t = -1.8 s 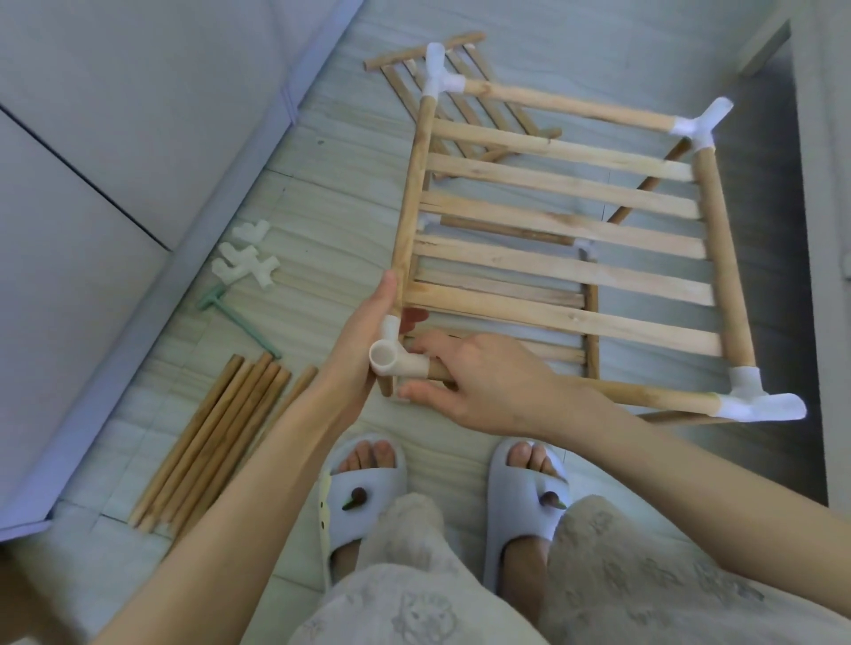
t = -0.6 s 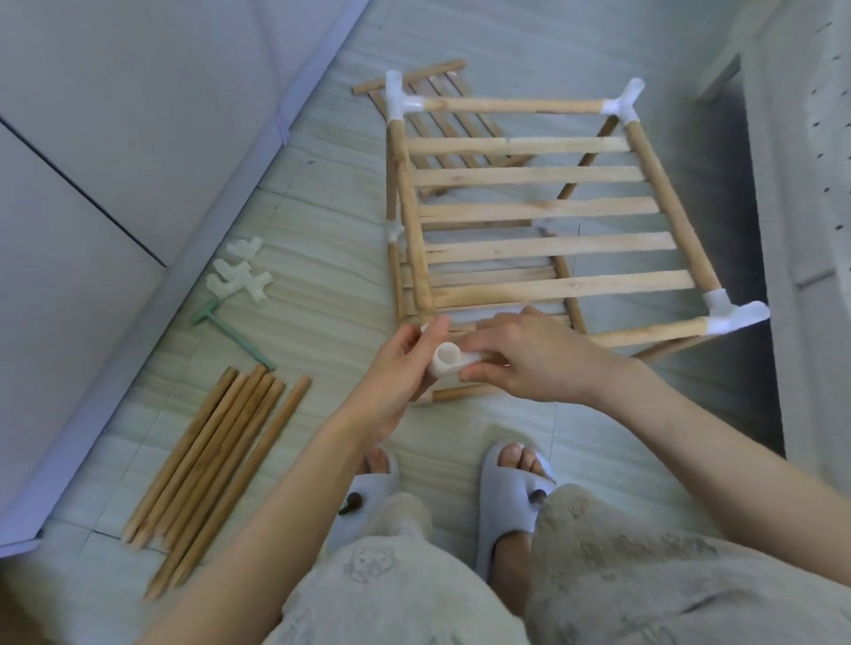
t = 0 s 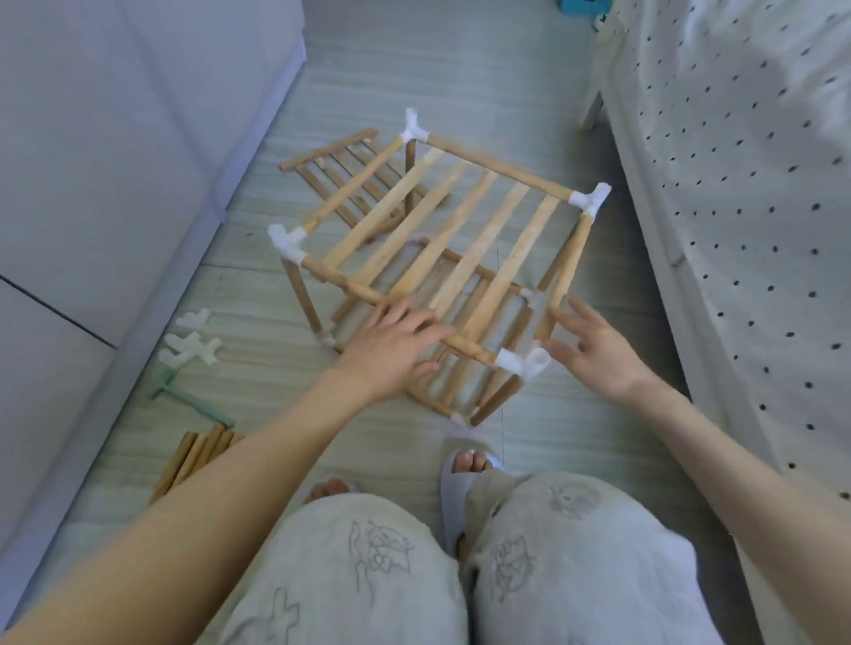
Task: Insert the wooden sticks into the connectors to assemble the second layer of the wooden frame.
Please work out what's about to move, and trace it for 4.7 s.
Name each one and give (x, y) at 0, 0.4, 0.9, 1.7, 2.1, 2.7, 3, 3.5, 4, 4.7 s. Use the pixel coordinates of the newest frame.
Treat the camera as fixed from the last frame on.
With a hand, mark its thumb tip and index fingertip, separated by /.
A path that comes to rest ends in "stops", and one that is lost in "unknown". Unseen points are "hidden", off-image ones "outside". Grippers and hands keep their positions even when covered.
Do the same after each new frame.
slatted wooden rack frame: (441, 253) (440, 261) (435, 263) (434, 257) (439, 251) (418, 254) (411, 256) (408, 256) (403, 260) (406, 270)
left hand: (440, 357)/(454, 321) (479, 351)/(475, 336) (539, 384)/(513, 376) (554, 378)/(516, 374) (557, 377)/(523, 371) (531, 361)/(515, 336) (528, 361)/(510, 339) (510, 367)/(488, 334) (461, 355)/(433, 346) (452, 338)/(452, 335)
right hand: (542, 340)/(541, 313) (561, 341)/(543, 339) (561, 318)/(546, 338) (568, 316)/(549, 338) (574, 334)/(552, 344) (552, 314)/(532, 322) (547, 315)/(529, 323) (536, 314)/(519, 316) (523, 286)/(507, 301) (540, 310)/(523, 325)

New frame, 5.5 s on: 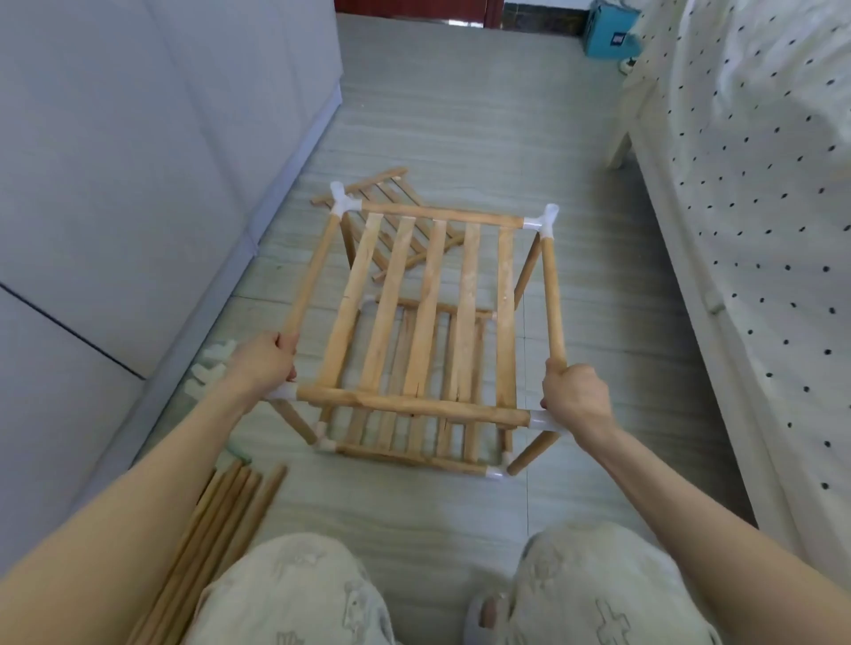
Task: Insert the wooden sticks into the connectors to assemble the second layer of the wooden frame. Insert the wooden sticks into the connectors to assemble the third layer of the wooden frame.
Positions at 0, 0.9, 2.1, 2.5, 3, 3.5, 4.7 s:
slatted wooden rack frame: (425, 319) (415, 314) (432, 328) (432, 325) (386, 318) (417, 336) (456, 313)
left hand: (292, 328)/(295, 356) (285, 342)/(284, 367) (314, 356)/(318, 395) (312, 356)/(328, 402) (374, 379)/(376, 406) (296, 333)/(289, 352) (315, 319)/(339, 323)
right hand: (555, 357)/(547, 385) (556, 322)/(546, 354) (545, 375)/(536, 401) (557, 345)/(549, 378) (502, 347)/(501, 357) (529, 318)/(537, 360) (393, 350)/(396, 335)

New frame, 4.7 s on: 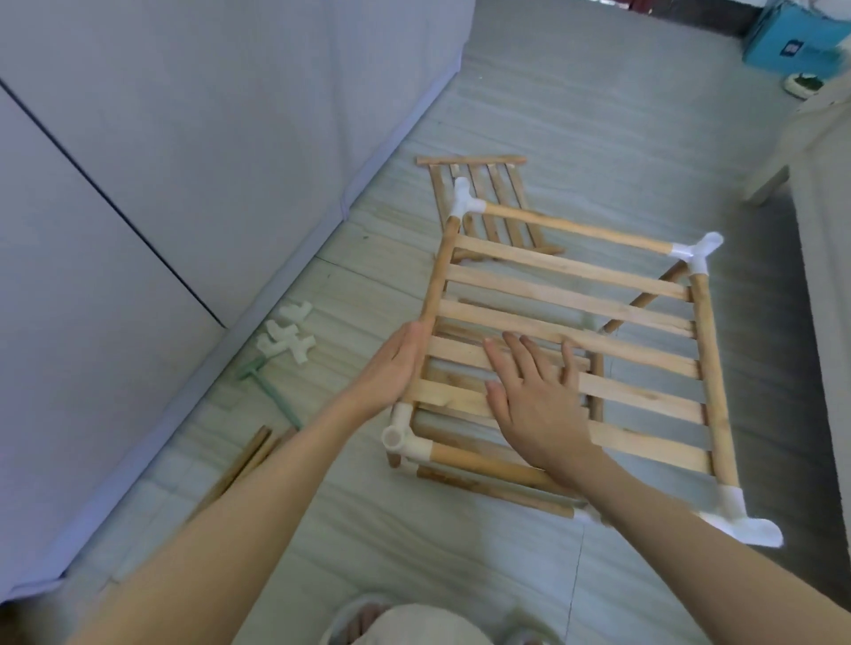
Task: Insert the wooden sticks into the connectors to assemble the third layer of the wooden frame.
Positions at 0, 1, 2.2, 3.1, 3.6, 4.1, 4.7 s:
slatted wooden rack frame: (572, 352) (547, 459) stops
bundle of wooden sticks: (242, 465) (243, 489) (280, 418) hidden (721, 562) (630, 359) (700, 363)
wooden stick: hidden hidden hidden hidden outside outside (830, 218)
left hand: (415, 320)/(434, 327) (273, 477)/(257, 449) (313, 395)/(297, 375) (575, 255)/(571, 192) (526, 241)/(504, 249) (509, 217)/(485, 229) (528, 222)/(506, 230)
right hand: (493, 377)/(493, 356) (494, 369)/(494, 337) (486, 369)/(487, 339) (517, 428)/(480, 387) (734, 316)/(728, 341) (759, 268)/(759, 274) (719, 283)/(731, 287)

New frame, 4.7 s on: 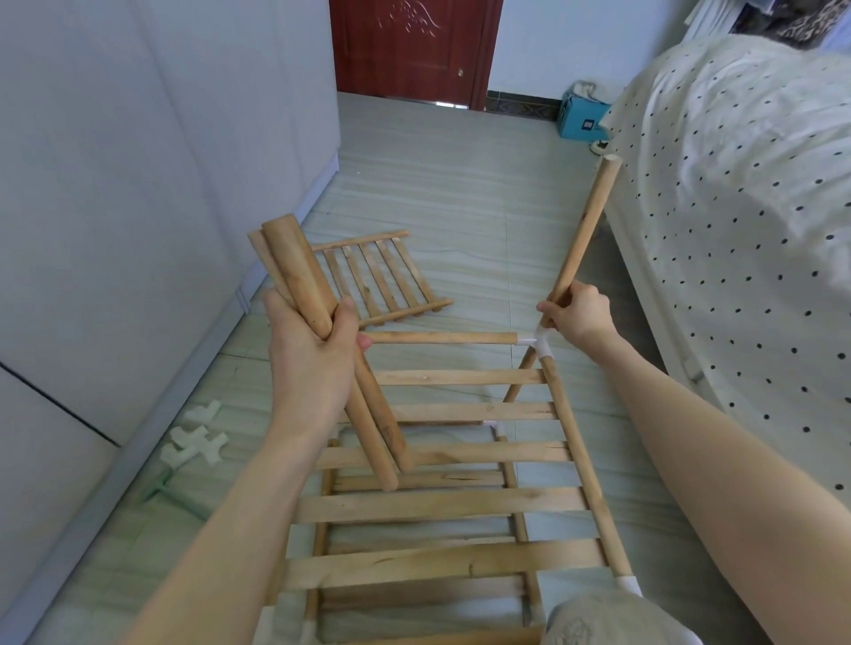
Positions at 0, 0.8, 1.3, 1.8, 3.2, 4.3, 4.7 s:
slatted wooden rack frame: (445, 479) (445, 479) (445, 479) (445, 479) (445, 479) (442, 461) (471, 398)
bundle of wooden sticks: (332, 350) (318, 366) (307, 366) (223, 358) (213, 381) (251, 398) (254, 370)
wooden stick: hidden hidden hidden (197, 339) (277, 233) (342, 200) (342, 200)
left hand: (345, 287)/(324, 296) (315, 289)/(298, 299) (317, 298)/(326, 291) (244, 286)/(246, 269) (199, 310)/(197, 298) (256, 320)/(258, 316) (265, 295)/(270, 288)
right hand: (541, 303)/(550, 303) (544, 321)/(568, 322) (334, 370)/(346, 354) (265, 371)/(284, 374) (294, 275)/(306, 279) (355, 488)/(354, 420) (403, 399)/(399, 354)

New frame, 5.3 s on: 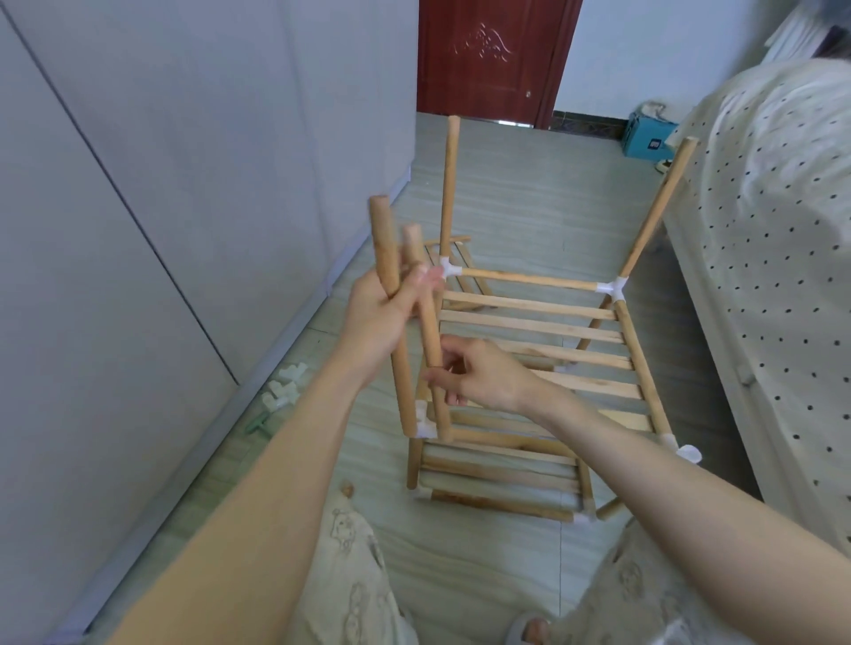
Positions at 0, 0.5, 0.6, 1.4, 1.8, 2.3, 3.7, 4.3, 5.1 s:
wooden stick: (429, 332) (452, 323) (445, 325) (417, 345) (458, 362) (496, 390) (454, 329) stops
wooden stick: (395, 317) (326, 327) (333, 325) (330, 384) (398, 373) (420, 462) (768, 306) outside (849, 413)
left hand: (424, 264)/(429, 255) (338, 255)/(349, 275) (346, 253)/(356, 274) (374, 339)/(386, 343) (412, 376)/(418, 381) (456, 411)/(459, 423) (703, 207)/(708, 225) (572, 449)/(569, 436) (571, 445)/(566, 439)
right hand: (423, 373)/(436, 376) (427, 361)/(432, 362) (421, 362)/(429, 364) (409, 390)/(415, 386) (439, 412)/(433, 409) (452, 389)/(464, 436) (644, 347)/(664, 360) (800, 406)/(767, 454) (729, 419)/(717, 444)

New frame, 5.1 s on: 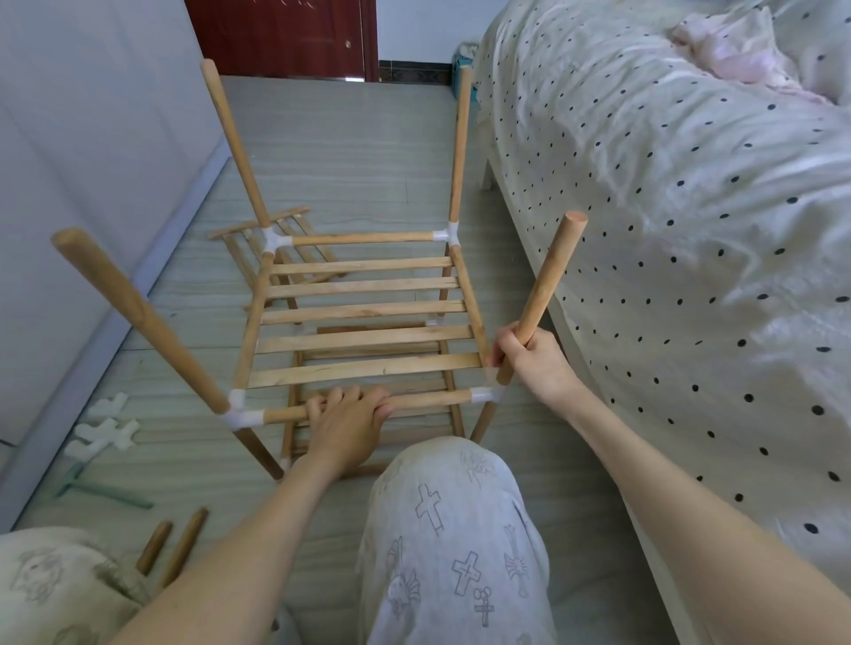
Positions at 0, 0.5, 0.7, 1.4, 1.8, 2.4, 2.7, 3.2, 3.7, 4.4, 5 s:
slatted wooden rack frame: (366, 330) (362, 333) (365, 324) (377, 317) (378, 309) (399, 303) (407, 289) (419, 296) stops
wooden stick: (539, 301) (537, 296) (537, 286) (534, 256) stops
white plastic connector: (121, 435) (121, 435) (121, 435) (121, 435) (121, 435) (121, 435) (121, 435) (121, 435) (121, 435) (149, 414) (45, 171)
left hand: (385, 395)/(388, 390) (386, 391)/(387, 390) (384, 388)/(397, 378) (254, 427)/(234, 377) (256, 395)/(230, 353) (255, 360)/(251, 361) (284, 345)/(279, 347) (204, 406)/(208, 402) (105, 463)/(95, 433) (141, 421)/(139, 411) (46, 173)/(30, 163)
right hand: (500, 330)/(492, 356) (498, 314)/(501, 336) (502, 300)/(504, 329) (389, 396)/(381, 357) (417, 383)/(374, 356) (437, 374)/(401, 346) (448, 352)/(422, 325) (268, 406)/(270, 403) (213, 445)/(209, 426) (200, 436)/(213, 445) (197, 236)/(178, 260)

